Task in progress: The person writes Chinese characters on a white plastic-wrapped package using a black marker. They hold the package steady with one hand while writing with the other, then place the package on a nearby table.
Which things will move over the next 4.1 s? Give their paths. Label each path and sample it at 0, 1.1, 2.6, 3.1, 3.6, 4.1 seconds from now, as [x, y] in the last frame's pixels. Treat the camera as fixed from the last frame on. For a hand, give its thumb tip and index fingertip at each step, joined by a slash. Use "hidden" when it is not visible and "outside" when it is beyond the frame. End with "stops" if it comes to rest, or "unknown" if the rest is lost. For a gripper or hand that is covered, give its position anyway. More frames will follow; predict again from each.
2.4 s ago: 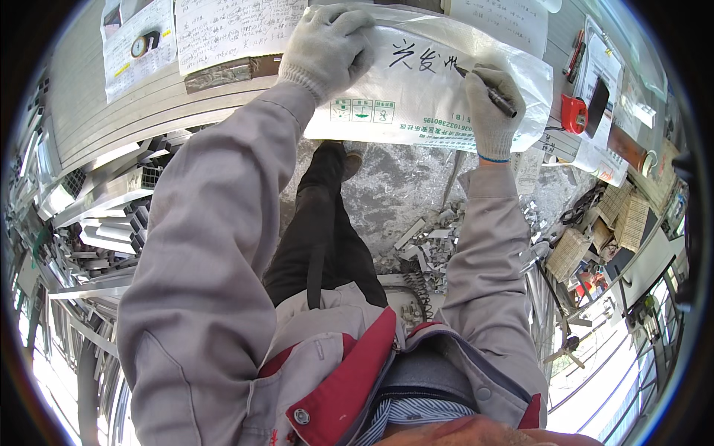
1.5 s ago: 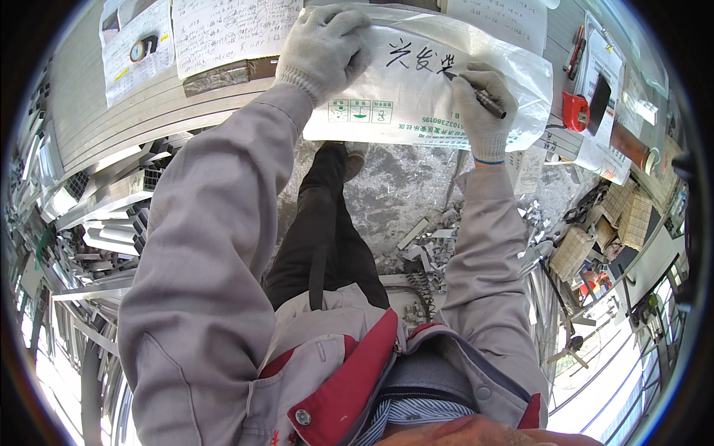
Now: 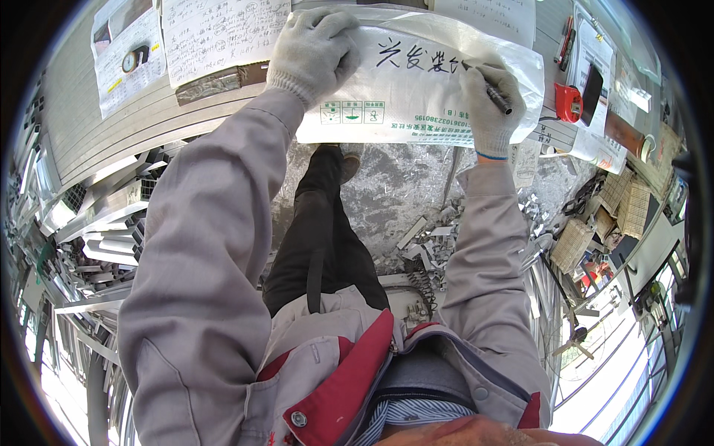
black marker: [489, 89] [493, 93] [520, 78] [523, 83] [521, 79] [520, 77]
left hand: [351, 51]/[344, 53] [353, 50]/[349, 46] [351, 52]/[342, 53] [351, 54]/[345, 53] [350, 51]/[342, 52] [441, 73]/[424, 74]
right hand: [472, 74]/[477, 72] [475, 77]/[478, 75] [531, 78]/[528, 76] [527, 75]/[523, 73] [523, 70]/[518, 68] [521, 66]/[516, 65]

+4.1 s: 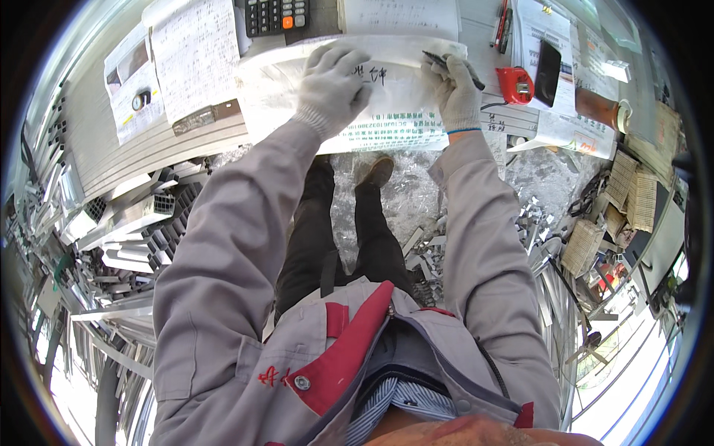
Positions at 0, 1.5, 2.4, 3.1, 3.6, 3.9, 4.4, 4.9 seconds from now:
black marker: [453, 70] [439, 87] [442, 86] [449, 92] [447, 100] [449, 96] [458, 93] [463, 93]
left hand: [367, 85]/[355, 89] [392, 90]/[376, 80] [389, 89]/[375, 80] [389, 89]/[374, 81] [390, 89]/[376, 80] [390, 88]/[377, 78] [391, 90]/[376, 83] [391, 89]/[375, 84]
right hand: [452, 60]/[446, 60] [426, 84]/[428, 76] [431, 80]/[431, 75] [432, 86]/[433, 81] [429, 88]/[430, 86] [433, 87]/[434, 85] [444, 85]/[444, 82] [449, 83]/[450, 80]

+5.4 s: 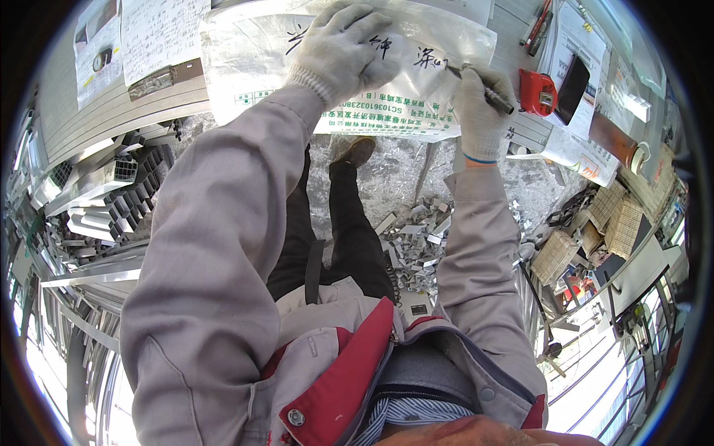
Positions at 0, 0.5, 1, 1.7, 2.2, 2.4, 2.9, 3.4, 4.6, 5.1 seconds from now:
black marker: [483, 90] [477, 96] [481, 91] [489, 95] [485, 93] [483, 95] [482, 97] [483, 96] [480, 103] [480, 105]

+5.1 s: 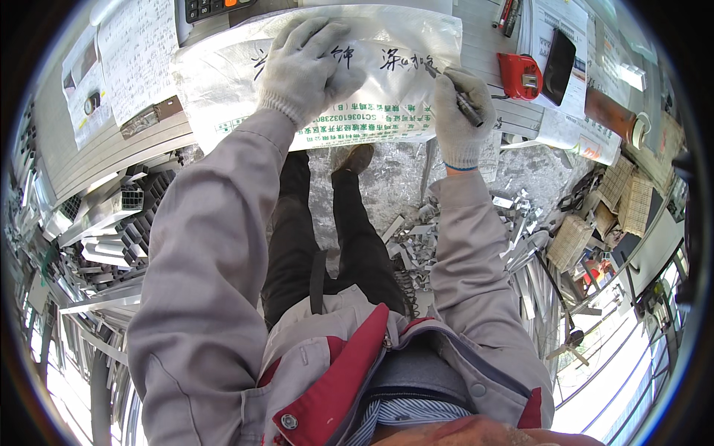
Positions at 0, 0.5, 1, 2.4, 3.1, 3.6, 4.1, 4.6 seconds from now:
black marker: [457, 98] [458, 95] [447, 95] [397, 102] [397, 99] hidden hidden hidden
left hand: [356, 73]/[330, 68] [357, 71]/[330, 69] [355, 72]/[334, 63] [270, 119]/[252, 118] [270, 129]/[258, 124] [275, 115]/[265, 105] stops
right hand: [441, 80]/[447, 77] [438, 79]/[443, 73] [429, 82]/[432, 76] [380, 131]/[376, 113] [378, 133]/[381, 108] [424, 237]/[441, 224] [398, 250]/[413, 246] [430, 241]/[449, 234]

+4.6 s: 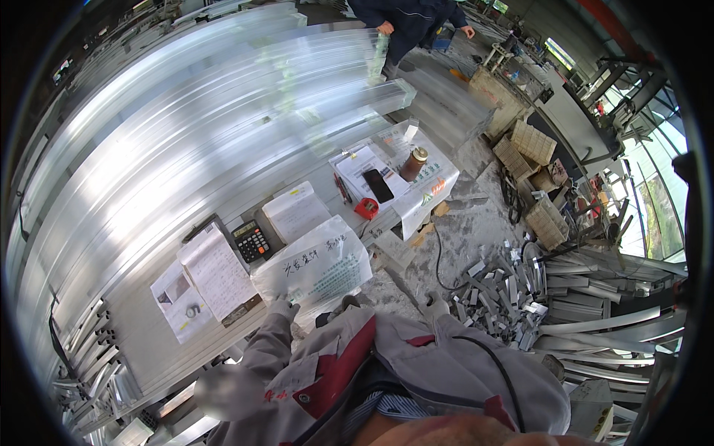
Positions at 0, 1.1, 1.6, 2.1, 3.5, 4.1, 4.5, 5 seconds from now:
black marker: hidden [403, 226] [413, 271] hidden hidden hidden hidden hidden
right hand: [419, 306]/[427, 296] [396, 226]/[396, 219] [408, 272]/[408, 268] [421, 295]/[422, 292] [416, 298]/[418, 295] stops

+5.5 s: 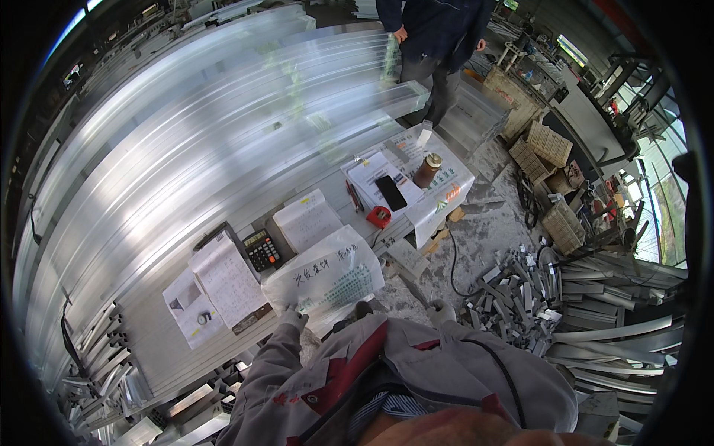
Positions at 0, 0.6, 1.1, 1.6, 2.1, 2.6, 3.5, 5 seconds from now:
black marker: hidden hidden hidden hidden [432, 305] [430, 298] [332, 227] [329, 222]
left hand: [308, 317]/[301, 317] [307, 318]/[299, 316] [307, 317]/[301, 318] [308, 317]/[302, 318] [308, 318]/[302, 319] [308, 320]/[301, 322] [305, 309]/[296, 311] [307, 298]/[297, 301]
right hand: [427, 308]/[429, 306] [426, 310]/[428, 306] [425, 311]/[427, 307] [426, 310]/[427, 307] [425, 307]/[426, 304] [422, 299]/[423, 295] [336, 241]/[325, 225] [327, 227]/[318, 219]

